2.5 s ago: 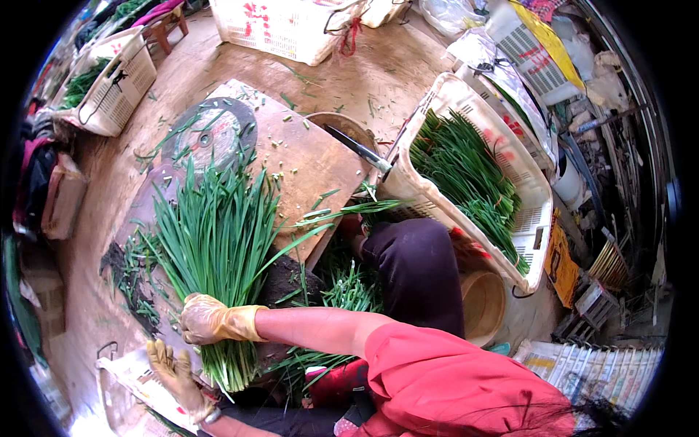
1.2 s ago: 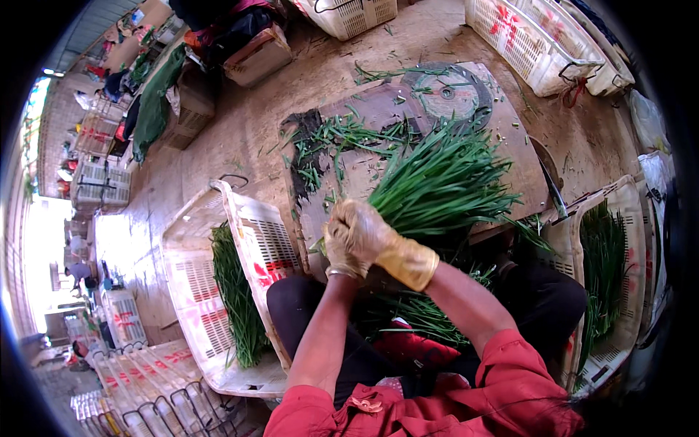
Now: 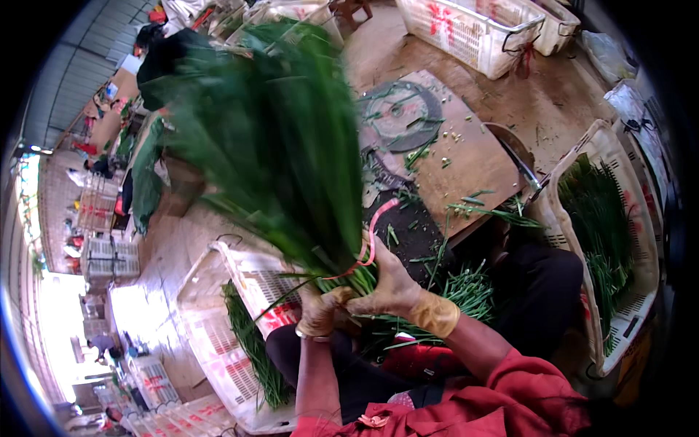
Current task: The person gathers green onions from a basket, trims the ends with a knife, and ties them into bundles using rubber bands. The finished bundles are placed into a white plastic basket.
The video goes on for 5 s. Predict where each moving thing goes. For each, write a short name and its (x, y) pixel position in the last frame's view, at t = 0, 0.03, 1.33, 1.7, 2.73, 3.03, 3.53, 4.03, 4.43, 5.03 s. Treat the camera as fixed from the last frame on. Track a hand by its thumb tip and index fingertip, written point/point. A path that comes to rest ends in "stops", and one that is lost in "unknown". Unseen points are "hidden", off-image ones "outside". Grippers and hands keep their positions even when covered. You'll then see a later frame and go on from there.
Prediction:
bundle of green onions with red band: (286, 180) (276, 169) (364, 216) (365, 215) (370, 213) (364, 214) (311, 173) (345, 224) (365, 203) (352, 208)
steel cleaver with dark handle: (521, 166) (521, 166) (521, 166) (521, 166) (521, 166) (521, 166) (521, 166) (521, 166) (514, 154) (443, 202)
left hand: (350, 288)/(328, 253) (344, 285)/(321, 247) (403, 294)/(362, 288) (405, 293)/(365, 288) (409, 293)/(373, 288) (395, 290)/(375, 279) (340, 254)/(356, 229) (447, 238)/(446, 236) (405, 247)/(385, 169) (417, 218)/(405, 178)
right hand: (346, 307)/(349, 233) (343, 303)/(344, 218) (386, 246)/(396, 226) (386, 238)/(390, 231) (379, 366)/(363, 360) (400, 282)/(412, 262) (366, 268)/(365, 207) (426, 208)/(420, 188) (511, 167)/(518, 166) (448, 251)/(449, 228)

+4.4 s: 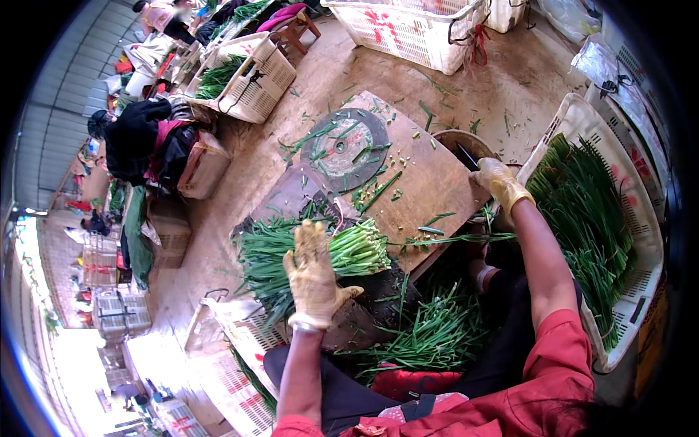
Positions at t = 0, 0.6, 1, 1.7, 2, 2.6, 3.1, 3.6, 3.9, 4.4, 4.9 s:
bundle of green onions with red band: (308, 260) (305, 261) (311, 254) (309, 255) (310, 258) (305, 267) (311, 265) (319, 266) (309, 247) (299, 276) (300, 272)
steel cleaver with dark handle: (470, 161) (383, 245) (429, 231) (399, 252) (394, 247) (383, 241) (392, 225) (427, 171) stops
left hand: (359, 290)/(318, 226) (373, 254)/(351, 220) (377, 256)/(354, 217) (371, 241)/(355, 222) (376, 243)/(361, 226) (367, 243)/(361, 231) (383, 245)/(368, 223) (349, 290)/(311, 240) (315, 273)/(276, 231) (316, 323)/(337, 299) (320, 321)/(335, 300)
right hand: (472, 173)/(481, 169) (406, 285)/(403, 262) (446, 277)/(447, 253) (415, 294)/(419, 292) (414, 291)/(413, 284) (406, 282)/(409, 278) (416, 252)/(423, 251) (382, 227)/(390, 192) (370, 266)/(360, 222) (382, 364)/(381, 343) (343, 320)/(344, 317)

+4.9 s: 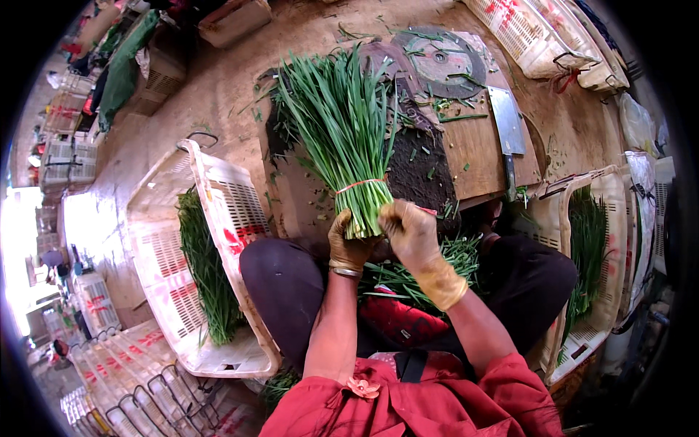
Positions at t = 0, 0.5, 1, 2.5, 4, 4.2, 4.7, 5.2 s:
bundle of green onions with red band: (345, 144) (338, 149) (353, 142) (380, 137) (383, 133) (377, 136) (372, 136) (381, 128)
left hand: (343, 211)/(366, 194) (331, 217)/(355, 197) (359, 206)/(380, 196) (408, 229)/(370, 181) (411, 223)/(378, 177) (364, 202)/(378, 180) (367, 206)/(366, 183) (365, 188)/(396, 180)
right hand: (382, 219)/(387, 215) (400, 233)/(398, 217) (407, 220)/(405, 212) (407, 284)/(411, 279) (406, 255)/(412, 252) (412, 293)/(414, 285) (415, 254)/(415, 255) (400, 228)/(416, 237)

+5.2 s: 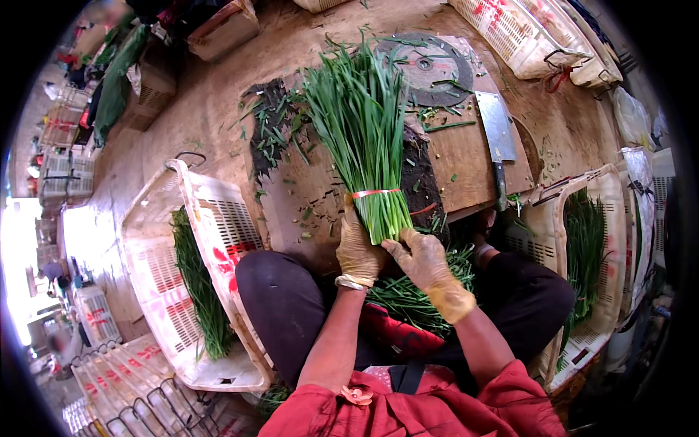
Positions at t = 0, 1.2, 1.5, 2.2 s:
bundle of green onions with red band: (365, 142) (379, 142) stops
left hand: (349, 205)/(383, 194) (413, 232)/(361, 189) stops
right hand: (386, 245)/(403, 252) (421, 238)/(429, 257) (434, 351)/(441, 353) (422, 244)/(427, 248)

